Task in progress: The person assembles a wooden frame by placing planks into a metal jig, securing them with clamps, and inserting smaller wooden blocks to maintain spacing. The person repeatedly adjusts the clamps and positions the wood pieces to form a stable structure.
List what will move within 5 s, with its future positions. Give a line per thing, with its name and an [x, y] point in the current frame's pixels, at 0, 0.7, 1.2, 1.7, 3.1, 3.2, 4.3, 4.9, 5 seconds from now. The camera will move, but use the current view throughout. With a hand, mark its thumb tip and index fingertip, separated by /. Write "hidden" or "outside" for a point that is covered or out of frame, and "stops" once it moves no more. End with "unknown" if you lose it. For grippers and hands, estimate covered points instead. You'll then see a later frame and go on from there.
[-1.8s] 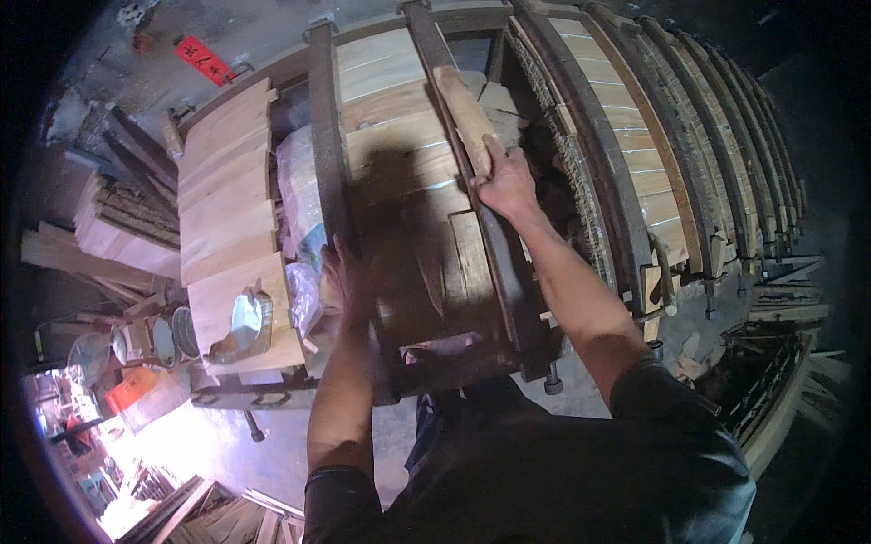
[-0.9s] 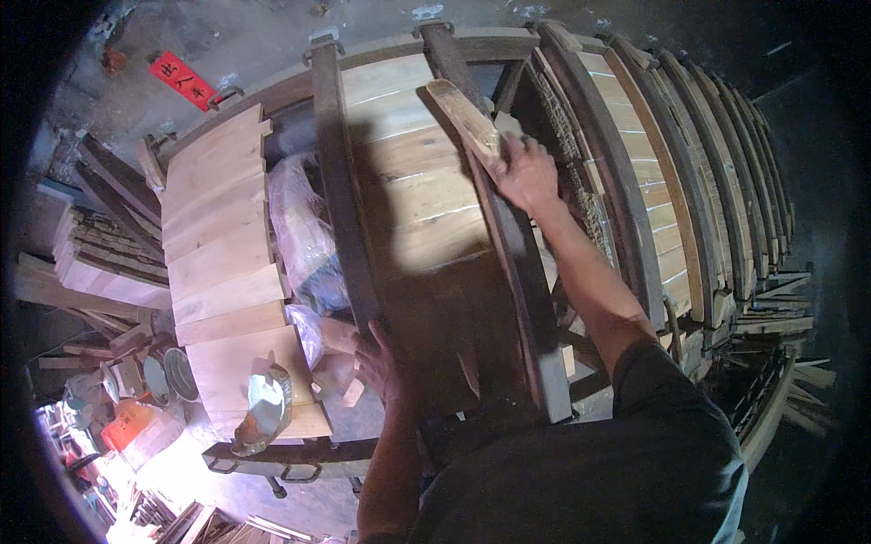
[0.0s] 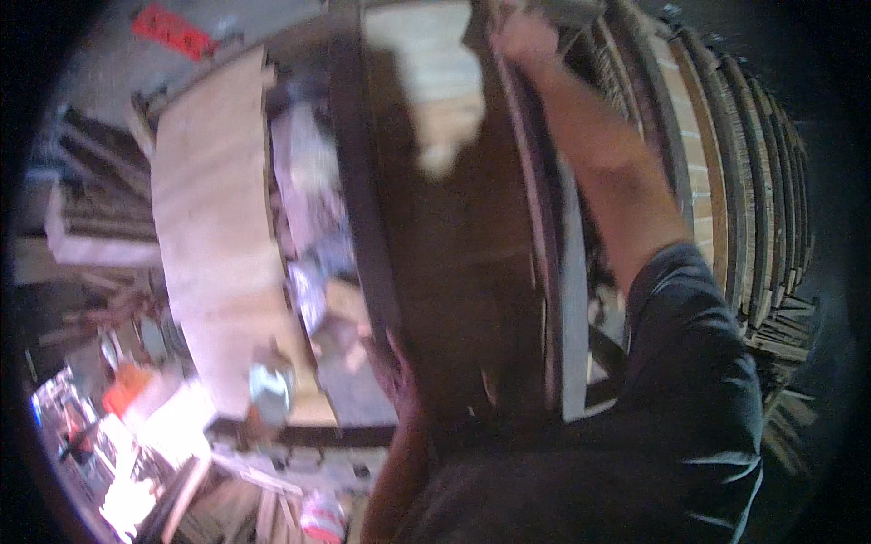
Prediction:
wooden wedge: [484, 339] [480, 326] [354, 177] [319, 145] hidden hidden hidden hidden hidden
wooden wedge: [513, 353] [513, 353] [513, 353] [513, 353] [513, 353] [524, 370] [440, 434] [417, 453] [418, 453]
left hand: [393, 334]/[364, 335] [425, 339]/[386, 309] [426, 342]/[392, 310] [411, 347]/[399, 316] [419, 350]/[397, 315] [420, 349]/[396, 318] [394, 435]/[402, 418] [388, 446]/[399, 426] [390, 447]/[402, 427]
right hand: [495, 37]/[510, 24] [476, 282]/[490, 237] [406, 218]/[376, 192] [345, 209]/[331, 155] [497, 248]/[511, 215] [517, 302]/[527, 267] [443, 371]/[451, 343] [404, 405]/[416, 373] [401, 403]/[410, 368]

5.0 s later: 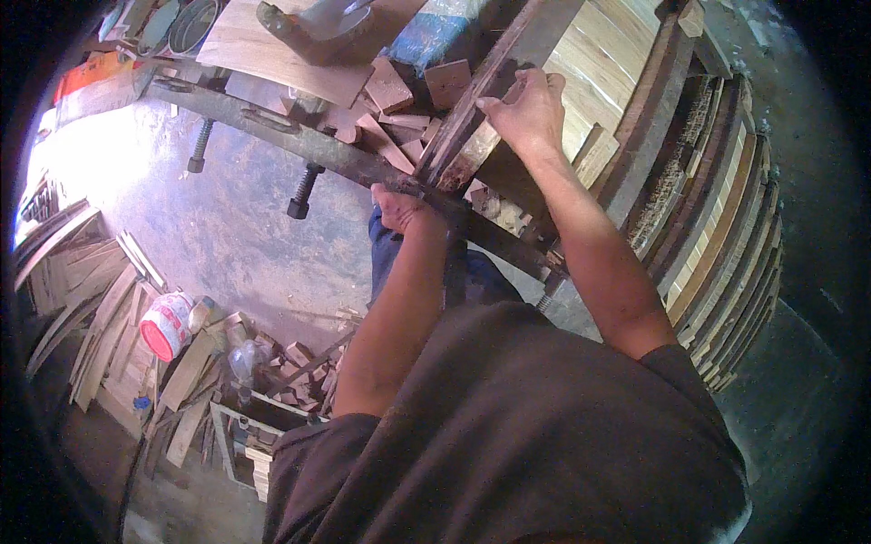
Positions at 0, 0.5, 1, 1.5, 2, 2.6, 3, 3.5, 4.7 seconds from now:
wooden wedge: [589, 163] [589, 163] [589, 163] [589, 163] [567, 182] [624, 232] [604, 217] [586, 210] [624, 197]
hatchet with wooden handle: hidden hidden hidden [664, 316] [664, 316] [664, 316] [664, 316] [664, 316] [697, 336]
left hand: [372, 182]/[396, 176] [379, 180]/[397, 176] [369, 183]/[395, 181] [381, 173]/[391, 171] [375, 171]/[386, 171] [402, 164]/[391, 158] [413, 193]/[397, 171] [397, 196]/[390, 186] [619, 225]/[599, 205]
right hand: [486, 99]/[526, 76] [481, 108]/[513, 84] [488, 92]/[505, 81] [496, 91]/[506, 76] [564, 141]/[584, 121] [645, 198]/[684, 195] [617, 174]/[649, 160] [593, 161]/[610, 155] [694, 348]/[694, 315]

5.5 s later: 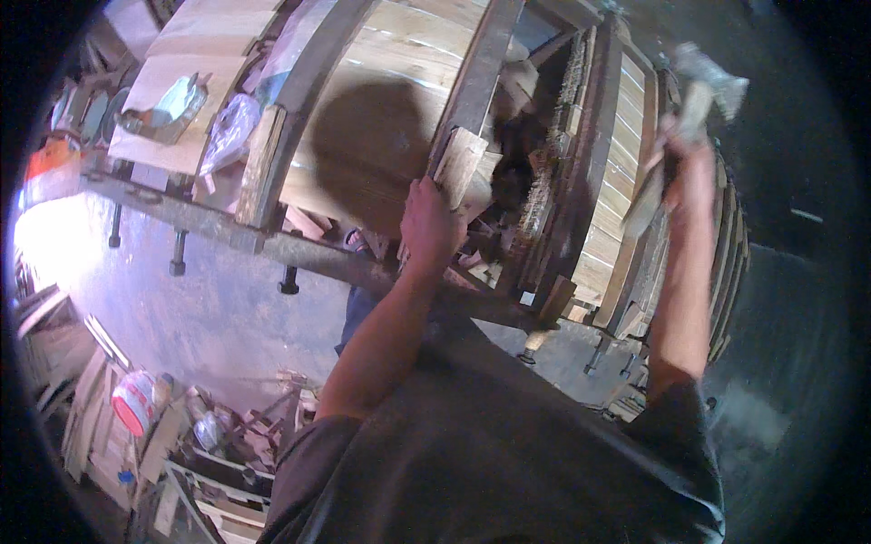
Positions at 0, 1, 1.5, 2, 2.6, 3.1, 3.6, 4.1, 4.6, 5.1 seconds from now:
wooden wedge: [452, 177] [437, 217] stops
hatchet with wooden handle: [687, 122] [492, 153] [519, 127] outside [373, 47] [463, 19] outside outside [289, 48] [282, 58]
left hand: [458, 209]/[431, 185] [319, 337]/[286, 329] [336, 377]/[310, 375] [369, 412]/[352, 408] [324, 202]/[321, 182] [345, 62]/[306, 55] [347, 61]/[309, 53] [337, 91]/[299, 74] [334, 72]/[305, 53] [334, 55]/[301, 39]
right hand: [668, 125]/[666, 121] [496, 189]/[488, 176] [520, 158]/[517, 147] outside [377, 75]/[380, 44] [503, 36]/[502, 22] outside outside outside [325, 3]/outside

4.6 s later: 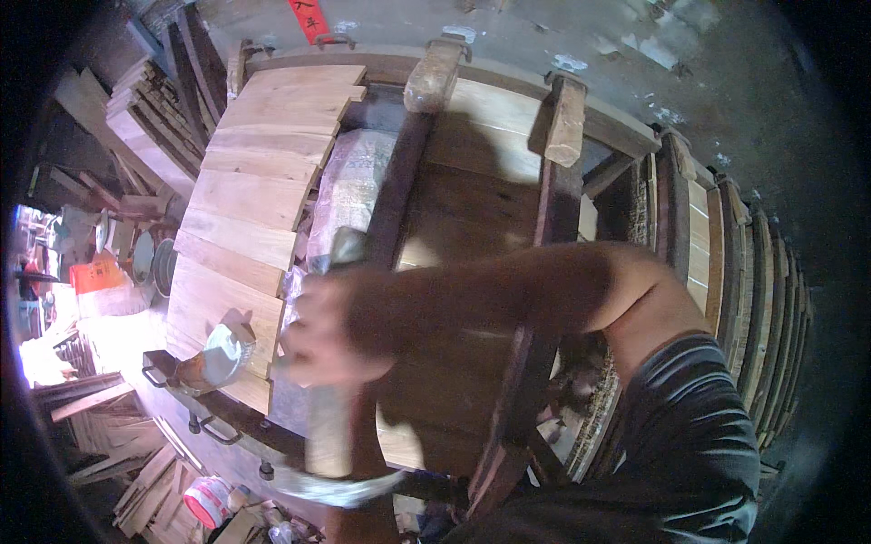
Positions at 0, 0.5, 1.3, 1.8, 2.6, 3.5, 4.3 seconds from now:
hatchet with wooden handle: [331, 408] [325, 370] [512, 367] [493, 398] [608, 196] [488, 373] [492, 202]
left hand: [384, 336]/[346, 311] [379, 309]/[337, 298] [395, 326]/[337, 313] stops
right hand: [343, 305]/[337, 284] [348, 294]/[346, 274] [522, 294]/[512, 271] [519, 282]/[507, 265] [638, 216]/[639, 200] [546, 306]/[540, 295] [546, 212]/[537, 198]

